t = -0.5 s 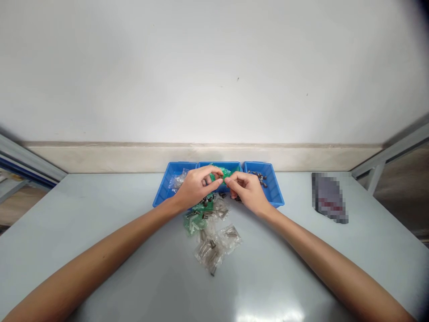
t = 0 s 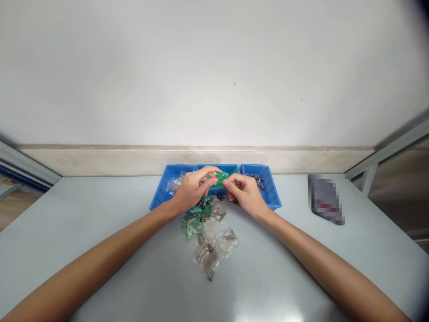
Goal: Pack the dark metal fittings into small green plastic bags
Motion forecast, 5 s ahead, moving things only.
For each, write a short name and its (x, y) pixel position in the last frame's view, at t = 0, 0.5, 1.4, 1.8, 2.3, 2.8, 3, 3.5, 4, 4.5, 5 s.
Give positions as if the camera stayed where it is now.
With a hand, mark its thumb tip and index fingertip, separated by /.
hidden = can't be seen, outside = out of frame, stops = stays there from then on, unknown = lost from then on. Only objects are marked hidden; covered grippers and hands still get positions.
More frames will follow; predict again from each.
right hand: (223, 181)/(226, 190) (222, 183)/(219, 180) (222, 183)/(221, 181) stops

